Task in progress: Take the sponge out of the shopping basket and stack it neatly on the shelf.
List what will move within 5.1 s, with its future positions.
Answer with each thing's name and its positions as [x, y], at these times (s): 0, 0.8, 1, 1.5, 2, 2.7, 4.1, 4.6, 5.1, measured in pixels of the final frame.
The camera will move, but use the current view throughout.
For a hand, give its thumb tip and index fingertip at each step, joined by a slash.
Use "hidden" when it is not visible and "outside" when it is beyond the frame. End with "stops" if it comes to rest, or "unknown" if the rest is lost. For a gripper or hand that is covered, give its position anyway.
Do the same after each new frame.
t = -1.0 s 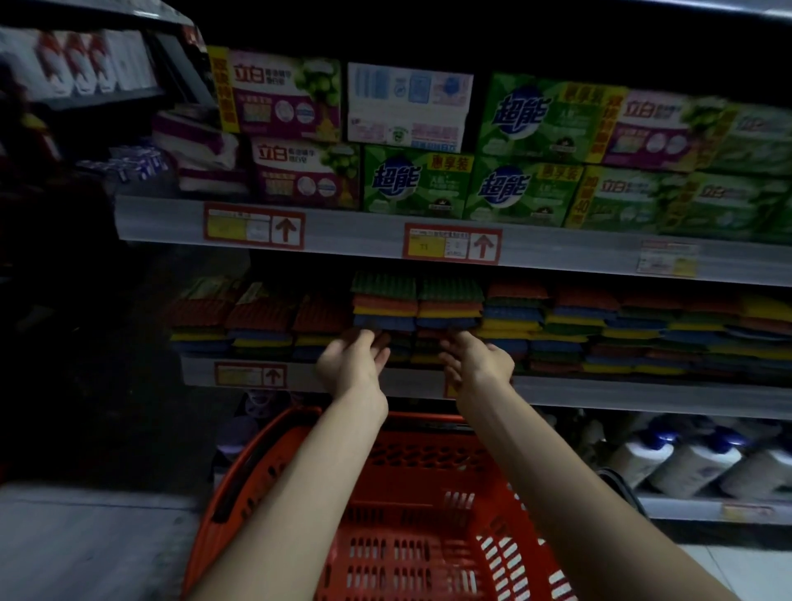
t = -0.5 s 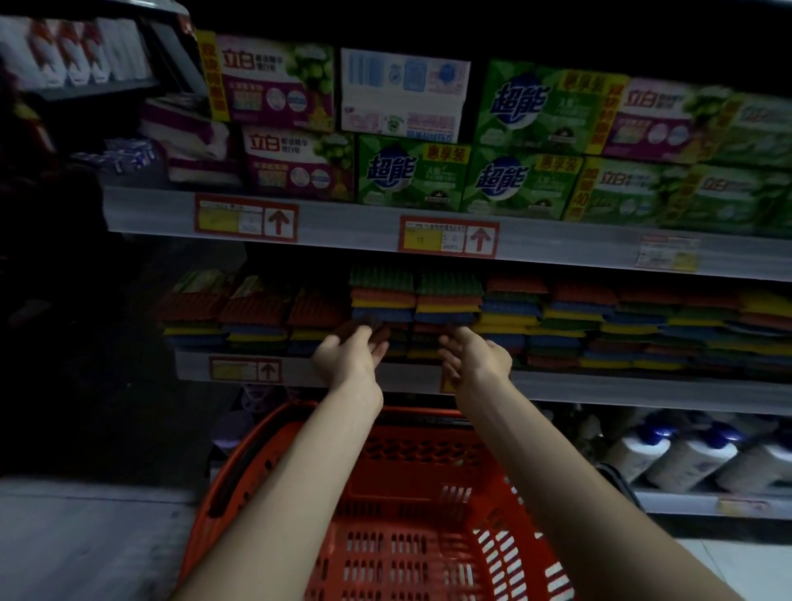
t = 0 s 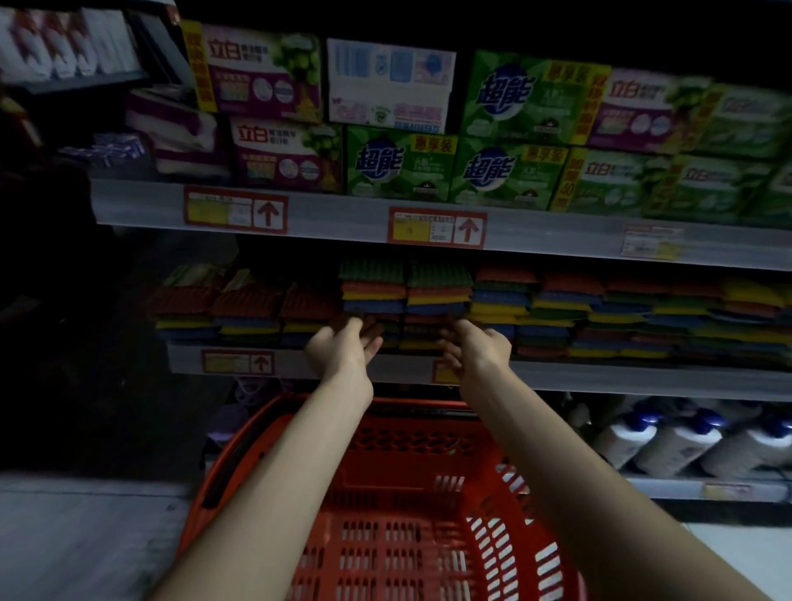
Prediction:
left hand: [355, 325]/[357, 326] [430, 356]/[434, 321] [429, 359]/[432, 322] [425, 365]/[426, 323] [370, 368]/[368, 327] [369, 400]/[369, 348] [415, 340]/[405, 338] [371, 339]/[370, 338] [357, 330]/[358, 337]
right hand: [458, 326]/[471, 331] [495, 345]/[506, 313] [490, 354]/[501, 316] [471, 363]/[478, 314] [436, 373]/[432, 331] [468, 407]/[467, 345] [490, 329]/[491, 332] [454, 340]/[453, 339] [439, 331]/[445, 338]

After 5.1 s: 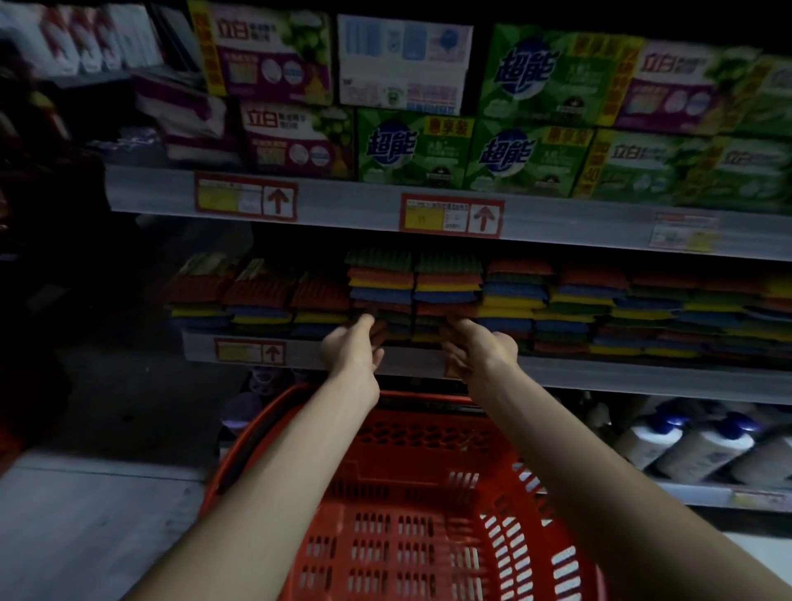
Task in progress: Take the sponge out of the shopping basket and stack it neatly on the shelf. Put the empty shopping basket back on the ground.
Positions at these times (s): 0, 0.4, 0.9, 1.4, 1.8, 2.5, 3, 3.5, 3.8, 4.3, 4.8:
red plastic shopping basket: [402, 511] [402, 511] [402, 511] [402, 511] [402, 511] [402, 511] [402, 511] [402, 511] [402, 511] [402, 511] [565, 535]
left hand: [367, 320]/[369, 327] [369, 319]/[370, 326] [423, 319]/[427, 321] [453, 317]/[455, 316] [454, 319]/[457, 319] [531, 327]/[534, 330] [474, 363]/[484, 358] [347, 512]/[343, 462] [316, 568]/[304, 499] [388, 578]/[375, 529] [479, 577]/[474, 525]
right hand: [451, 323]/[458, 331] [450, 323]/[458, 335] [500, 314]/[495, 320] [506, 311]/[507, 318] [536, 313]/[530, 323] [563, 324]/[559, 328] [570, 356]/[564, 355] [542, 530]/[545, 476] outside/[546, 519] outside/[661, 578] outside/[735, 568]

